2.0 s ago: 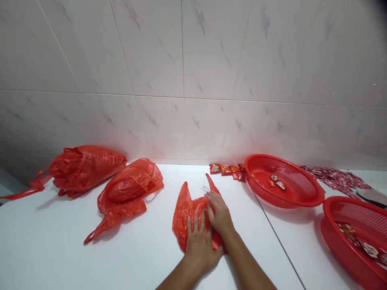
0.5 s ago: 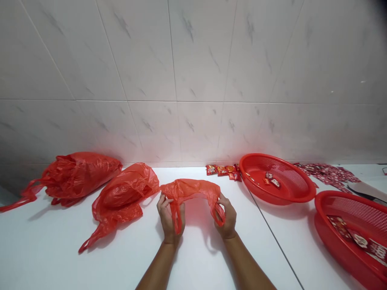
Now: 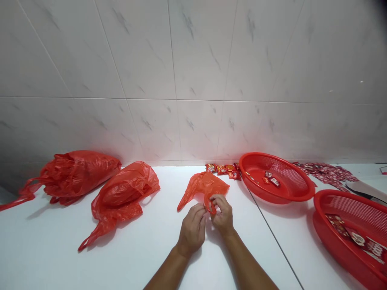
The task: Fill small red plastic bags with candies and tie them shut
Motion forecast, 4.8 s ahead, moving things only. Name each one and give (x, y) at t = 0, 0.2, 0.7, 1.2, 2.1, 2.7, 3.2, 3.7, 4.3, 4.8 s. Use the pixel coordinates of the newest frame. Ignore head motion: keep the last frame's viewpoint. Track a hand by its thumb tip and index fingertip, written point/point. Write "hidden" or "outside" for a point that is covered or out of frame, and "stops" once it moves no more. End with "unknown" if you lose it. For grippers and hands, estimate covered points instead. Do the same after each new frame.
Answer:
small red plastic bag: (204, 187) (198, 196) (202, 205) (207, 216) (213, 227) (205, 239) (208, 233) (213, 253) (213, 247) (212, 248)
left hand: (200, 221)/(208, 213) (194, 214)/(201, 209) (192, 215)/(191, 216) (193, 227)/(194, 234) (208, 243)/(216, 226) (206, 247)/(211, 219) (210, 246)/(211, 215) (211, 276)/(218, 234) (205, 263)/(211, 238) (203, 254)/(210, 244)
right hand: (211, 205)/(210, 209) (207, 215)/(206, 221) (217, 219)/(219, 229) (211, 272)/(193, 262) (230, 248)/(216, 216) (219, 255)/(207, 236) (220, 249)/(210, 216) (225, 273)/(214, 232) (267, 252)/(265, 229) unknown

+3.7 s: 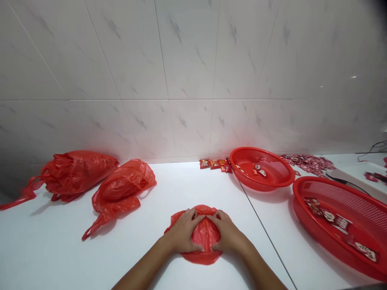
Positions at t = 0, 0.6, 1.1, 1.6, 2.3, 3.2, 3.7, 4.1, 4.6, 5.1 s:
small red plastic bag: (203, 234) (203, 229) (201, 228) (196, 230) (200, 233) (204, 232) (198, 220) (195, 222) (196, 217) (197, 217)
large red plastic colander basket: (343, 222) (343, 222) (343, 222) (297, 200) (242, 174) (196, 177) (189, 182) (248, 186) (320, 190) hidden
left hand: (201, 252)/(208, 218) (196, 242)/(202, 222) (194, 233)/(200, 225) (172, 212)/(174, 209) (173, 216)/(175, 216) (171, 206)/(175, 197) (169, 206)/(174, 195) (169, 207)/(174, 196) (172, 208)/(174, 194) (172, 208)/(174, 194)
right hand: (213, 249)/(205, 217) (246, 227)/(247, 210) unknown

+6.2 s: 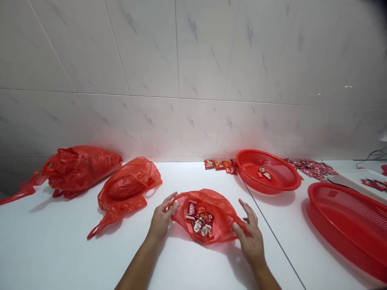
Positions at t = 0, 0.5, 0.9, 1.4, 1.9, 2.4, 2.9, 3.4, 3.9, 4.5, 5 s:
small red plastic bag: (204, 216) (206, 194) (221, 201) (213, 183) (216, 197) (219, 192) (214, 198) (211, 197) (209, 194) (208, 197) (204, 184)
left hand: (180, 201)/(180, 205) (178, 175)/(173, 159) (184, 169)/(181, 183) (195, 168)/(193, 155) (211, 197)/(219, 172) (211, 182)/(211, 181) (207, 189)/(216, 175) (203, 175)/(211, 172) (203, 179)/(208, 174) (195, 180)/(195, 189) (180, 180)/(178, 188)
right hand: (235, 222)/(234, 234) (248, 166)/(244, 176) (241, 165)/(241, 181) (235, 167)/(233, 168) (206, 179)/(209, 188) (215, 163)/(208, 176) (213, 187)/(205, 186) (217, 187)/(198, 180) (208, 177)/(197, 169) (214, 173)/(219, 185) (223, 174)/(228, 187)

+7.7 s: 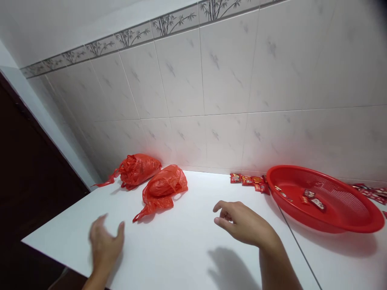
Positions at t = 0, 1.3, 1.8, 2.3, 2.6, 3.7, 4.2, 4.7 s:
small red plastic bag: hidden (153, 178) (178, 202) (215, 237) (214, 238) (231, 221) (212, 211) (215, 215)
left hand: (131, 215)/(130, 211) (140, 158)/(138, 156) unknown
right hand: (216, 219)/(213, 215) (223, 231)/(222, 234) (223, 228)/(222, 233) (235, 214)/(230, 209) (213, 242)/(217, 212) (233, 219)/(233, 226) (229, 222)/(230, 230) (240, 210)/(241, 216)

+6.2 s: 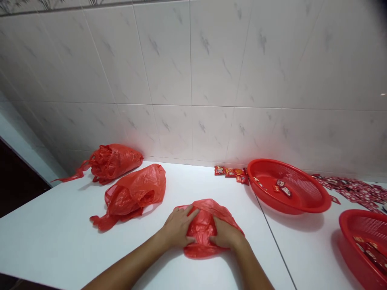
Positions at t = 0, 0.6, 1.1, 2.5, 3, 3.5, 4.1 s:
large red plastic colander basket: (366, 246) (366, 246) (366, 246) (366, 246) (317, 213) (277, 187) (214, 176)
small red plastic bag: (204, 228) (197, 227) (200, 225) (208, 235) (208, 235) (207, 236) (203, 226)
left hand: (195, 243)/(200, 212) (191, 239)/(197, 209) (191, 239)/(198, 210) (191, 245)/(201, 215) (192, 245)/(202, 216) (194, 245)/(202, 216) (192, 224)/(195, 206)
right hand: (212, 239)/(205, 219) (204, 235)/(199, 223) (211, 243)/(210, 205) outside unknown

